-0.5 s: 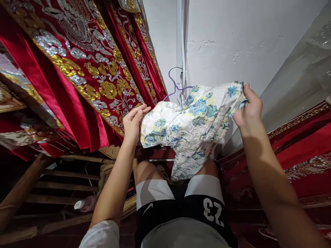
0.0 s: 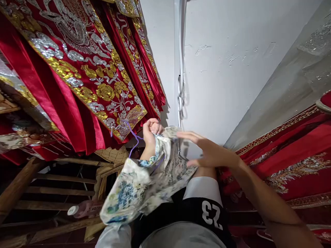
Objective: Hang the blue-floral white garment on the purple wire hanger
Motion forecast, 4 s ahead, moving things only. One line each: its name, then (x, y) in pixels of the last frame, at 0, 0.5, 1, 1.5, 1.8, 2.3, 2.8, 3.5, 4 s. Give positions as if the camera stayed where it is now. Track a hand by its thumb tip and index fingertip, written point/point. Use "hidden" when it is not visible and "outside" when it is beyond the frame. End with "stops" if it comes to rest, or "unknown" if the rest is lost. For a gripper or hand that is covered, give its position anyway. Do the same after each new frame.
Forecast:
blue-floral white garment: (150, 176) (170, 136) (176, 132) (173, 140) (170, 137) (174, 134) (182, 135) (182, 139) (177, 137)
purple wire hanger: (138, 143) (194, 102) (190, 96) (183, 101) stops
left hand: (150, 120)/(157, 125) (152, 126)/(165, 130) (171, 144)/(168, 138) (175, 158)/(169, 148) (179, 161)/(175, 151) (176, 161)/(170, 153) (183, 164)/(184, 168) (185, 115)/(187, 117) (134, 121)/(135, 122)
right hand: (186, 166)/(174, 137) (205, 131)/(210, 114) (205, 119)/(211, 111) (201, 142)/(203, 138) (183, 153)/(190, 162) (182, 158)/(183, 167) (184, 127)/(184, 134) (186, 114)/(185, 121) (182, 146)/(183, 152)

